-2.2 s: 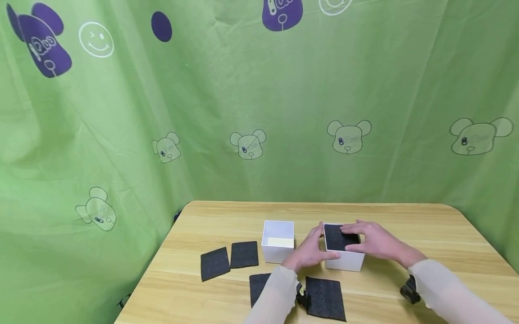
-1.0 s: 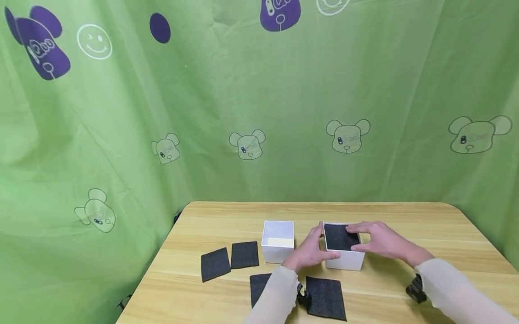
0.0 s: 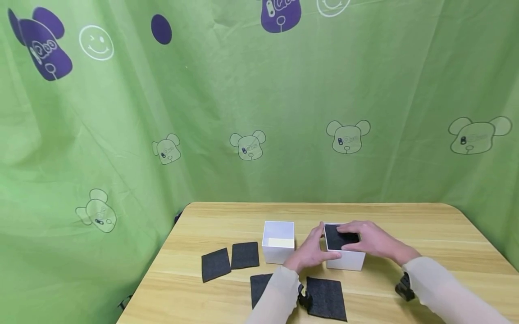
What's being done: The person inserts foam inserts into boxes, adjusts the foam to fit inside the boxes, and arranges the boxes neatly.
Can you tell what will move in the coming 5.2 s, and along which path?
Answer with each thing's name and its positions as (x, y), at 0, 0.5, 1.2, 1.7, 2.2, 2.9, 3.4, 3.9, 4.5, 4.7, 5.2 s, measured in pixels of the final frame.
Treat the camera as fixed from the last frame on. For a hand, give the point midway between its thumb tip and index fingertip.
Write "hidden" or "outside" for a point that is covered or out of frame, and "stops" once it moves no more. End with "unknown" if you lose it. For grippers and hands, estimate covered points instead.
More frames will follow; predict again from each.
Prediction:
right hand: (350, 237) (345, 237) (344, 239) (343, 239) (358, 239) (370, 244) (363, 282) (351, 297) (344, 298) stops

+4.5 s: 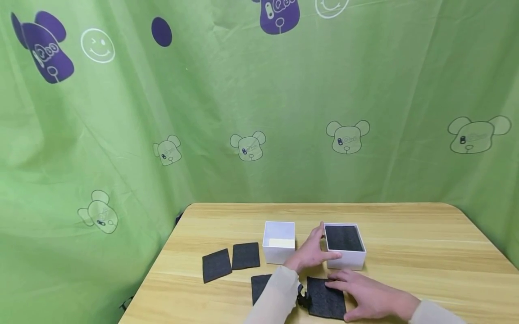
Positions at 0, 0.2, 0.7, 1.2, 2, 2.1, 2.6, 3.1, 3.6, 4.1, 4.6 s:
black square foam sheet: (326, 298) (326, 298) (328, 298) (330, 299) (338, 301) (340, 299) (351, 286) (358, 267) (363, 259) (366, 256) (358, 241)
right hand: (344, 297) (345, 300) (342, 299) (341, 298) (349, 298) (352, 296) (362, 285) (370, 267) (376, 259) (378, 255) (371, 241)

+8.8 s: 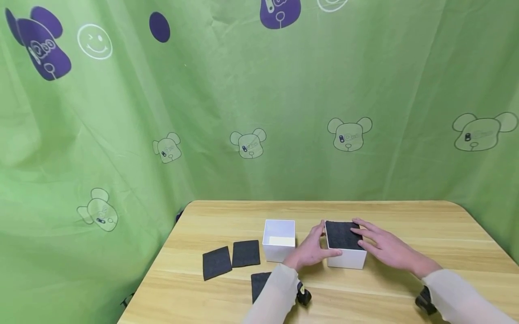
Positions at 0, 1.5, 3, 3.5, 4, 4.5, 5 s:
right hand: (365, 234) (352, 234) (345, 234) (347, 234) (356, 235) (361, 235) (363, 235)

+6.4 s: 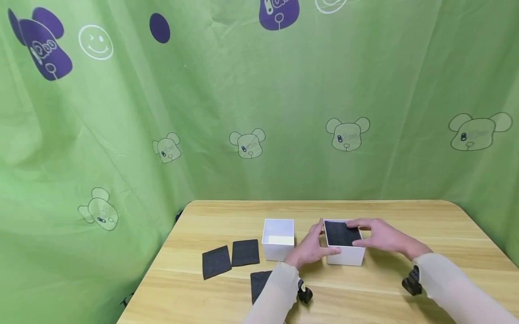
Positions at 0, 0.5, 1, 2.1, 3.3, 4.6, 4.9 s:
left hand: (343, 231) (342, 231) (323, 257) (279, 278) stops
right hand: (360, 233) (360, 230) (341, 229) (299, 230) stops

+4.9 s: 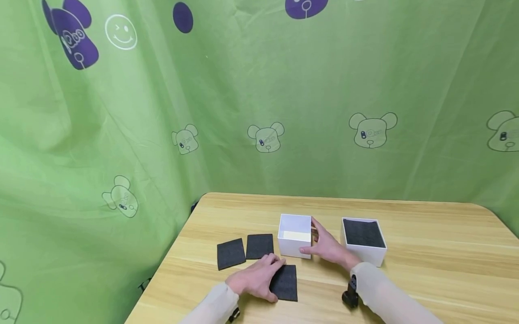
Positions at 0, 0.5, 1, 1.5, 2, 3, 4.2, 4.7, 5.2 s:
black square foam sheet: (282, 283) (282, 284) (283, 284) (284, 276) (276, 260) (277, 238) (295, 229) stops
left hand: (294, 277) (296, 282) (295, 282) (296, 272) (290, 261) (291, 241) (309, 229) stops

